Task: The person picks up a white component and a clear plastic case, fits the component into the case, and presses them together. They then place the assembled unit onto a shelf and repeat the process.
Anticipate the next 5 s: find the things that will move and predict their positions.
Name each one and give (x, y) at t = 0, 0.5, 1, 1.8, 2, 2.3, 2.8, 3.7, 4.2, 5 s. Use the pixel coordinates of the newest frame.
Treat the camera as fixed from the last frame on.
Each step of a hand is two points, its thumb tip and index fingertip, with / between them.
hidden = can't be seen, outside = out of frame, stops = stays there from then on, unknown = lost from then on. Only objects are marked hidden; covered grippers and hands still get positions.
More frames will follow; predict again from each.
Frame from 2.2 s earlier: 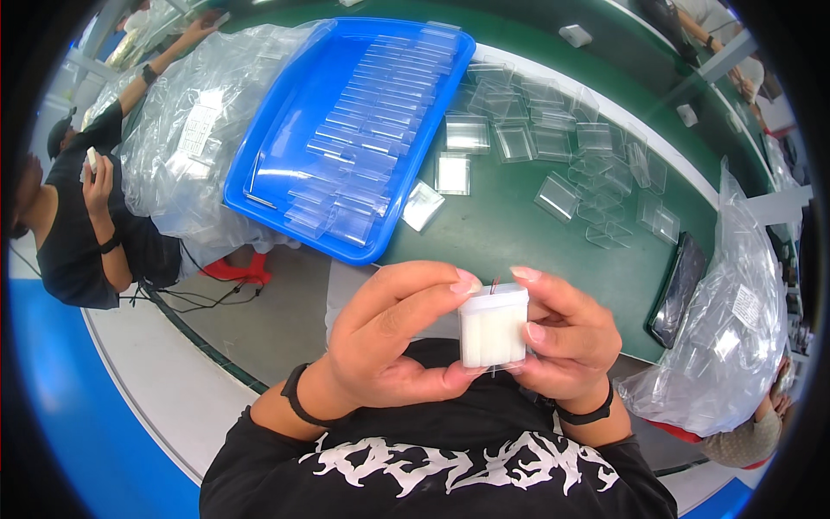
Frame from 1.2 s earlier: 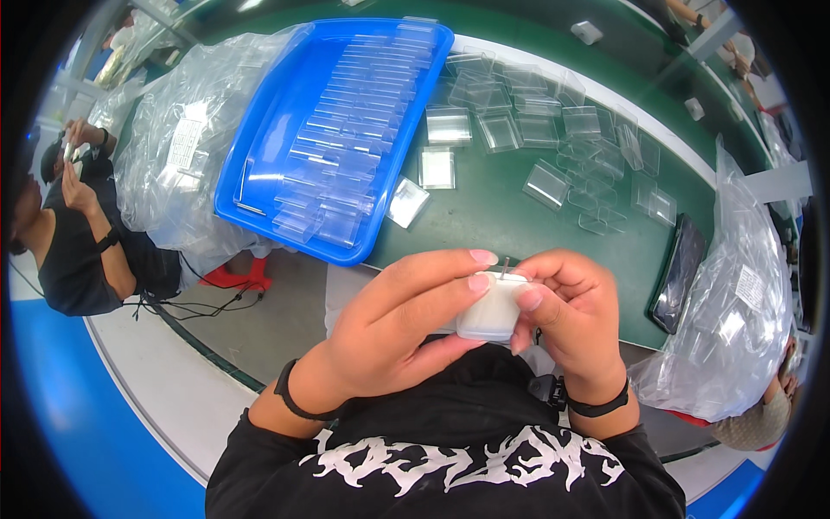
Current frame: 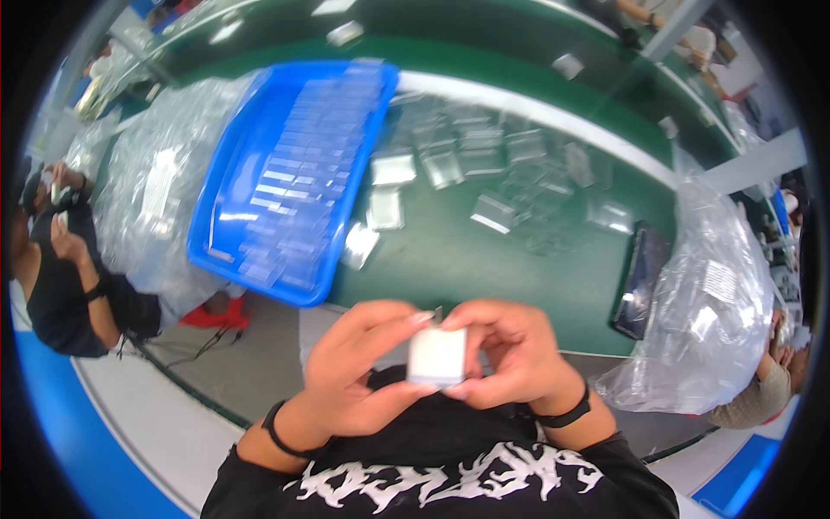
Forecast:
white component in clear plastic case: (437, 356) (633, 142) (729, 119) stops
left hand: (430, 390)/(425, 320) (422, 359)/(416, 299) (423, 340)/(436, 319) (453, 313)/(468, 280) (452, 314)/(468, 284) (451, 314)/(466, 288) (400, 398)/(398, 376) (447, 326)/(470, 317) (467, 321)/(482, 307) (471, 314)/(478, 302)
right hand: (450, 394)/(439, 326) (595, 251)/(653, 178) (564, 294)/(571, 265) (554, 305)/(562, 291) (555, 305)/(562, 289) (555, 303)/(563, 288) stops

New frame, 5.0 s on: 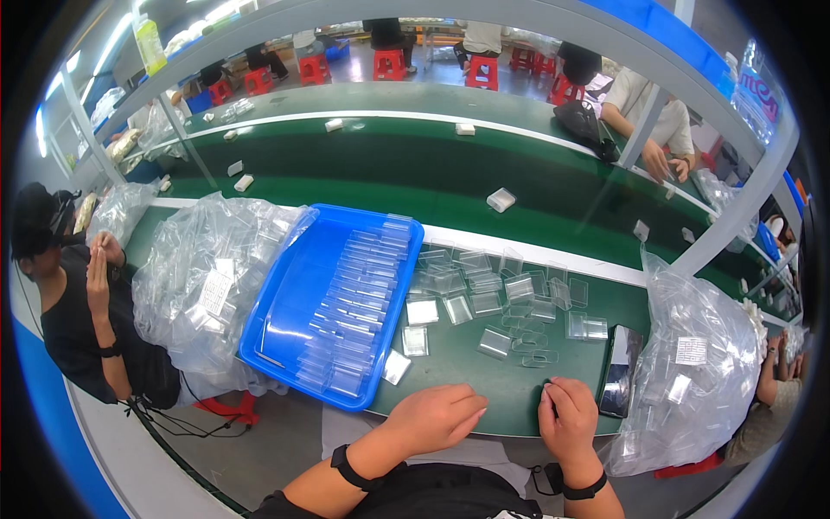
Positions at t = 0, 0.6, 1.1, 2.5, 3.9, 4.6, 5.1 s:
clear plastic case: (494, 343) (494, 343) (494, 343) (494, 343) (494, 343) (489, 343) (499, 371)
left hand: (478, 414)/(484, 405) (484, 410)/(485, 402) (486, 410)/(487, 402) (474, 413)/(479, 404) (476, 409)/(480, 400) (482, 412)/(483, 407) (494, 411)/(497, 391)
right hand: (547, 396)/(549, 389) (549, 396)/(551, 389) (553, 393)/(555, 387) (541, 397)/(547, 388) (534, 405)/(542, 396) (491, 391)/(481, 360) (509, 386)/(504, 354)

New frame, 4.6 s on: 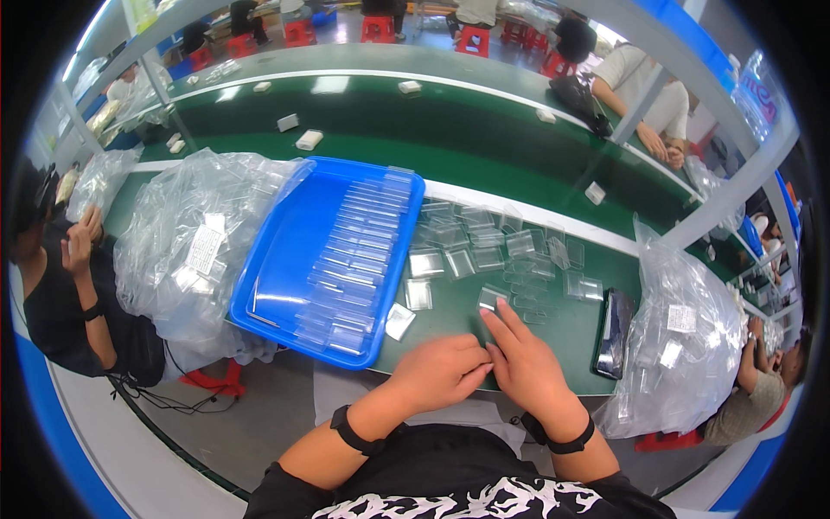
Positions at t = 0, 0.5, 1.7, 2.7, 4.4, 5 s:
clear plastic case: (493, 298) (503, 327) (491, 357) (490, 364) (489, 401) (425, 392)
left hand: (486, 370)/(485, 365) (498, 368)/(501, 347) (490, 367)/(494, 337) (487, 384)/(497, 343) (480, 421)/(520, 367) (422, 421)/(447, 340)
right hand: (493, 349)/(483, 316) (509, 344)/(505, 311) (503, 361)/(503, 348) (501, 390)/(506, 353) (529, 368)/(518, 362) (557, 321)/(546, 314)

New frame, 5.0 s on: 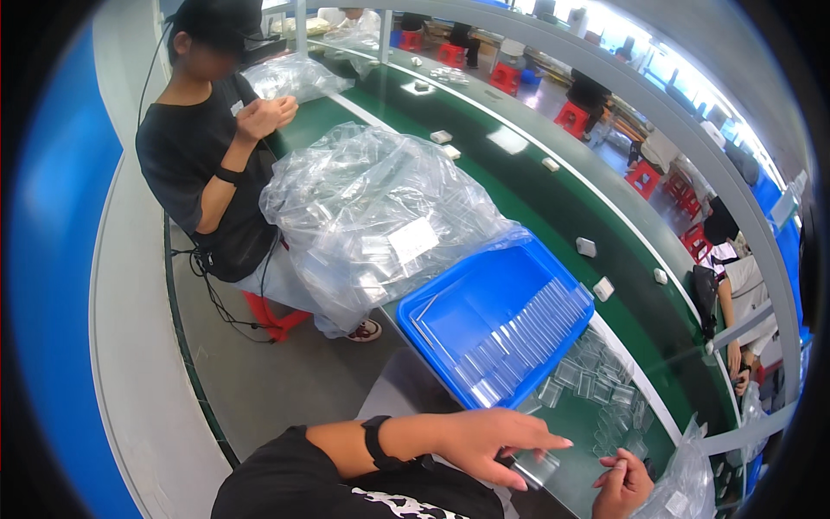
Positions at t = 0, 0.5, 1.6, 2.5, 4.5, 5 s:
clear plastic case: (536, 466) (472, 342) (451, 329) (537, 446) (533, 485) (526, 482)
white component with wires: (551, 163) (551, 163) (559, 169) (584, 465) (548, 494) (542, 484)
left hand: (512, 484)/(571, 438) (473, 355)/(479, 319) (454, 351)/(453, 309) (553, 475)/(565, 430) outside/(538, 477) (526, 498)/(535, 471)
right hand: (623, 460)/(617, 452) (665, 280)/(669, 297) (560, 170)/(564, 171) (570, 484)/(593, 452) (554, 493)/(561, 485) (544, 494)/(555, 480)

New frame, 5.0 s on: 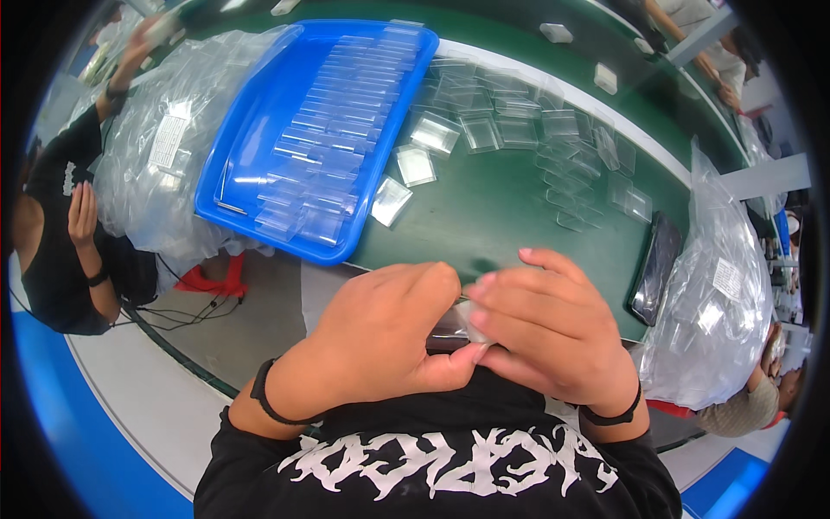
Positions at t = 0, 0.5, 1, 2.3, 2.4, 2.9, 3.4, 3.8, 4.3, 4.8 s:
clear plastic case: (449, 326) (447, 329) (449, 330) (448, 327) (447, 330) (433, 312) (447, 311) (453, 322) hidden hidden
white component with wires: (475, 322) (472, 324) (491, 321) (493, 321) (492, 323) (493, 315) (501, 309) (493, 310) (494, 331) (496, 338)
left hand: (469, 349)/(448, 304) (481, 388)/(446, 308) (474, 369)/(458, 289) (469, 368)/(467, 295) (468, 371)/(467, 296) (445, 350)/(451, 275) (454, 341)/(465, 267) (457, 341)/(466, 293) (454, 356)/(471, 338) (459, 362)/(478, 349)
right hand: (487, 337)/(486, 312) (487, 351)/(483, 340) (498, 351)/(498, 340) (488, 340)/(490, 294) (487, 342)/(489, 296) (492, 340)/(495, 272) (501, 329)/(496, 278) (504, 343)/(497, 306) (498, 354)/(497, 315) (495, 359)/(496, 325)

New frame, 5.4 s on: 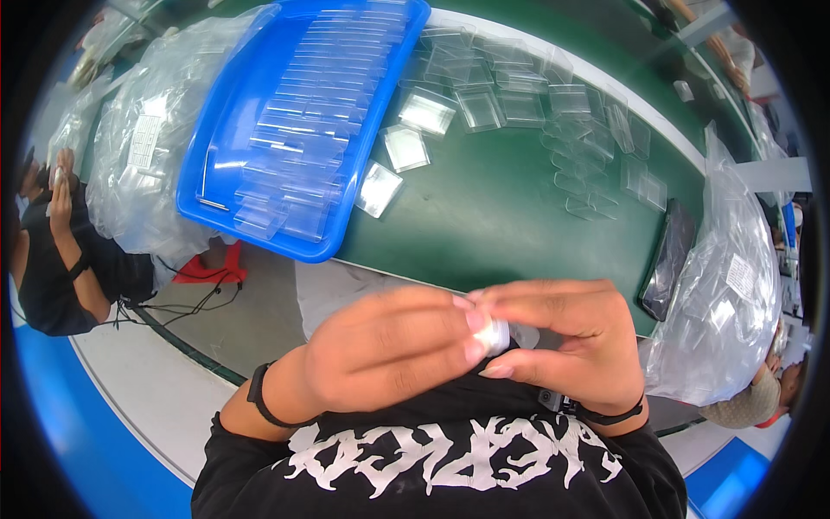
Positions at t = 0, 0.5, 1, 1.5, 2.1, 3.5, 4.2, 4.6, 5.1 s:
clear plastic case: hidden (435, 316) (443, 320) (445, 317) (478, 307) (458, 278) (471, 343) (473, 337) (471, 306)
white component with wires: (490, 335) (460, 312) (462, 317) (457, 313) (482, 297) (461, 267) (472, 335) (474, 329) (472, 298)
left hand: (451, 362)/(470, 338) (445, 346)/(452, 290) (455, 345)/(461, 298) (455, 342)/(461, 293) (463, 366)/(467, 263) (418, 283)/(446, 200) (452, 403)/(450, 282) (457, 397)/(457, 272) (454, 338)/(441, 242)
right hand: (490, 372)/(488, 315) (495, 341)/(490, 297) (492, 338)/(487, 311) (484, 344)/(480, 313) (494, 343)/(520, 250) (469, 310)/(491, 205) (470, 379)/(473, 289) (474, 381)/(481, 283) (476, 335)/(493, 300)

